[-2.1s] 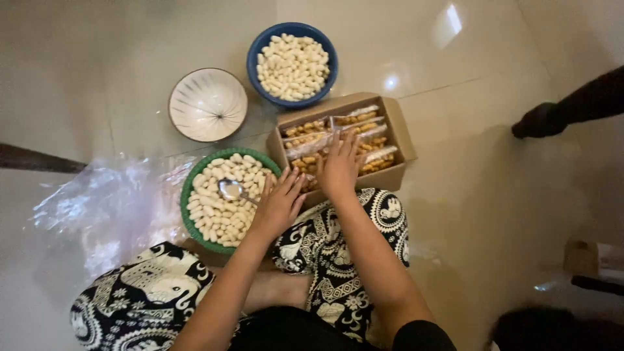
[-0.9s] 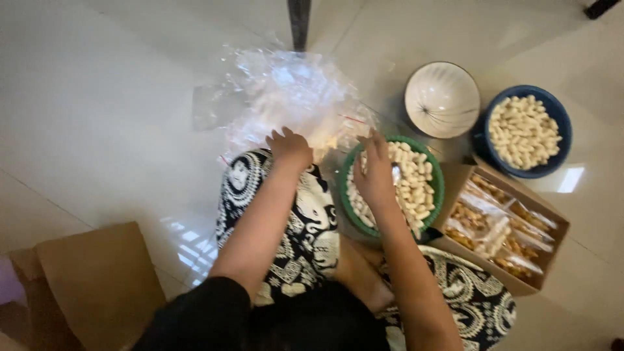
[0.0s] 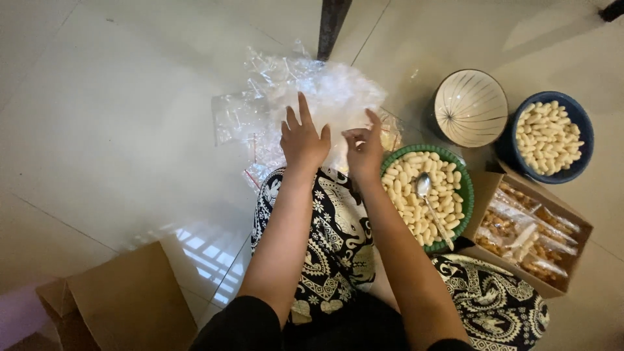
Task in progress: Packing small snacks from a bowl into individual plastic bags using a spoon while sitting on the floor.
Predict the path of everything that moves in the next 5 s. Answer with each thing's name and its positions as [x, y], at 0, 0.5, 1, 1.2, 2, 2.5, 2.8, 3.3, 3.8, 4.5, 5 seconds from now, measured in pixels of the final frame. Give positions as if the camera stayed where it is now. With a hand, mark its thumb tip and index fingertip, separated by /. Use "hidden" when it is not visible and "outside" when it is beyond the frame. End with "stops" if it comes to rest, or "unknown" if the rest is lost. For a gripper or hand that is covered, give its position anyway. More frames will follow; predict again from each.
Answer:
small clear plastic bag: [336, 122] [336, 183] [310, 167] [302, 174] [335, 171] [336, 177] [341, 178] [338, 170] [339, 186] [318, 186] [327, 184]
left hand: [326, 128]/[298, 96] [320, 176]/[326, 171] [334, 208]/[325, 196] [334, 216]/[319, 202] [324, 192]/[326, 198] [313, 188]/[319, 187] [325, 206]/[333, 198] [315, 187]/[323, 174] [323, 194]/[326, 184] [305, 184]/[311, 179] [315, 180]/[317, 173]
right hand: [346, 135]/[368, 112] [358, 192]/[396, 159] [337, 193]/[326, 192] [336, 206]/[322, 198] [346, 195]/[351, 188] [342, 197]/[334, 197] [355, 189]/[350, 193] [345, 199]/[338, 189] [349, 198]/[351, 197] [367, 185]/[371, 185] [349, 188]/[347, 194]

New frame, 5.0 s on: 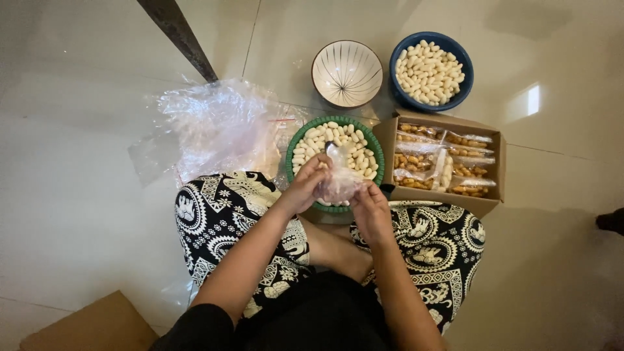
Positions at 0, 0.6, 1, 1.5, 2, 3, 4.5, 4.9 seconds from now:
small clear plastic bag: [339, 179] [355, 205] [349, 203] [343, 196] [346, 193] [362, 199] [344, 160] [348, 164]
left hand: [326, 173]/[329, 166] [331, 208]/[345, 209] [332, 207]/[330, 209] [338, 190]/[321, 198] [328, 173]/[331, 183] [340, 200]/[337, 180] [331, 178]/[323, 160] [328, 174]/[319, 159]
right hand: [363, 186]/[361, 191] [372, 186]/[368, 193] [370, 183]/[369, 184] [358, 186]/[359, 189] [355, 188]/[360, 187] [396, 175]/[382, 180] [352, 180]/[349, 176] [350, 187]/[360, 186]

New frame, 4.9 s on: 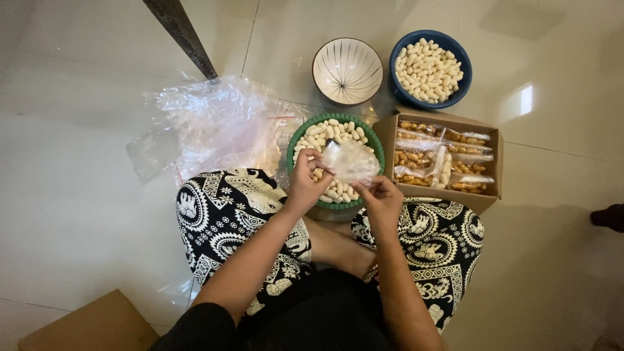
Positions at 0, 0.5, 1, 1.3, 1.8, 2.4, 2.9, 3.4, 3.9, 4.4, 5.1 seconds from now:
small clear plastic bag: [349, 162] [371, 150] [356, 150] [347, 151] [357, 160] [343, 156] [351, 191] [350, 188] [346, 178] [351, 187] [354, 189]
left hand: [329, 172]/[320, 157] [330, 173]/[324, 153] [341, 180]/[335, 185] [344, 186]/[336, 174] [334, 176]/[326, 181] [329, 167]/[323, 173] [327, 176]/[335, 175] [325, 177]/[329, 164] [317, 173]/[332, 164] [331, 177]/[344, 167] [340, 181]/[352, 175]
right hand: [351, 185]/[361, 184] [366, 177]/[367, 179] [354, 181]/[347, 175] [350, 186]/[345, 177] [378, 175]/[379, 179] [349, 183]/[340, 179] [374, 173]/[368, 166] [389, 171]/[377, 173] [357, 172]/[360, 175] [371, 176]/[387, 175] [383, 172]/[402, 163]

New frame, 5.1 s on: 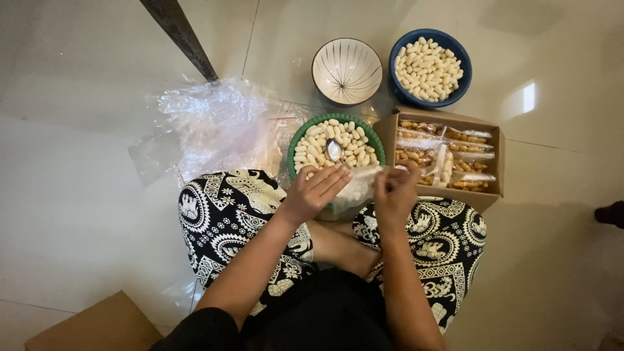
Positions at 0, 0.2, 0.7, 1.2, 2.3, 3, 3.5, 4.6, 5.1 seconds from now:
small clear plastic bag: [355, 188] [352, 187] [338, 199] [335, 198] [350, 165] [352, 159] [352, 163] [351, 141] [357, 145]
left hand: [340, 180]/[352, 174] [336, 177]/[349, 173] [318, 177]/[334, 167] [317, 172]/[328, 166] [337, 180]/[334, 162] [328, 184]/[335, 180] [334, 192]/[342, 188] [332, 171]/[329, 160] [332, 163]/[328, 157]
right hand: [383, 171]/[402, 162] [395, 170]/[395, 158] [361, 188]/[373, 190] [362, 185]/[367, 178] [358, 179]/[358, 166] [388, 163]/[394, 151] [400, 162]/[404, 147] [366, 162]/[383, 139] [372, 168]/[377, 143]

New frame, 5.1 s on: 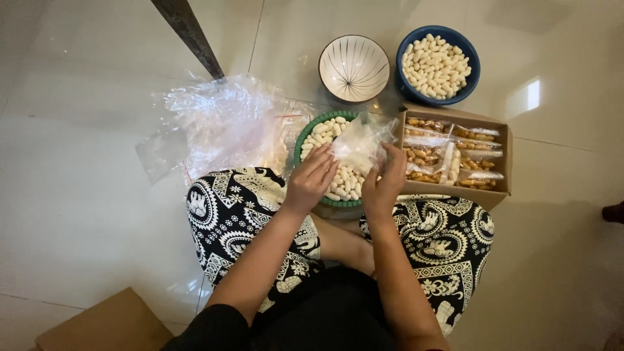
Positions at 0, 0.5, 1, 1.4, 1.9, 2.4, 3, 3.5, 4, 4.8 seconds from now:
small clear plastic bag: [363, 142] [336, 145] [345, 147] [334, 138] [332, 140] [329, 160] [325, 153] [319, 144] [329, 151] [334, 147]
metal spoon: [355, 163] [355, 163] [355, 163] [355, 163] [355, 163] [355, 163] [356, 164] [358, 145] [368, 130] [397, 133]
left hand: [337, 161]/[333, 155] [312, 153]/[307, 164] [316, 154]/[313, 159] [315, 155]/[312, 154] [314, 154]/[311, 161] [340, 175]/[317, 141] [337, 169]/[309, 141] [332, 162]/[297, 127] [337, 169]/[312, 132] [340, 166]/[317, 127]
right hand: [377, 166]/[383, 141] [361, 165]/[358, 142] [361, 170]/[380, 138] [357, 159]/[359, 127] [358, 149]/[355, 135] [347, 150]/[340, 136] [373, 176]/[375, 168] [377, 132]/[370, 130] [385, 126]/[378, 129] [446, 120]/[428, 124]

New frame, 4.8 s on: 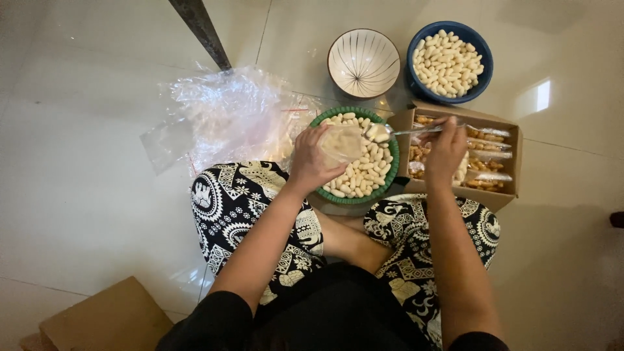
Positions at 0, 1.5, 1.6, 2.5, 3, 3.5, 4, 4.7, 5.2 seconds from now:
small clear plastic bag: [341, 144] [336, 140] [336, 140] [343, 152] [329, 141] [330, 139] [334, 139] [345, 152] [335, 142]
metal spoon: [407, 132] [381, 146] [381, 147] [390, 138] [407, 143] [375, 151] [387, 148] [393, 138] [417, 132]
left hand: [346, 164]/[325, 124] [345, 162]/[315, 117] [345, 161]/[315, 118] [352, 169]/[333, 128] [339, 150]/[299, 103] [345, 157]/[308, 111] [345, 159]/[311, 113] [352, 170]/[331, 121] [347, 161]/[312, 111]
right hand: [456, 120]/[437, 124] [410, 139]/[398, 141] [415, 140]/[402, 142] [430, 125]/[412, 131] [432, 140]/[423, 140] [404, 145]/[392, 148] [424, 146]/[409, 147] [440, 127]/[422, 129] [467, 142]/[450, 136]

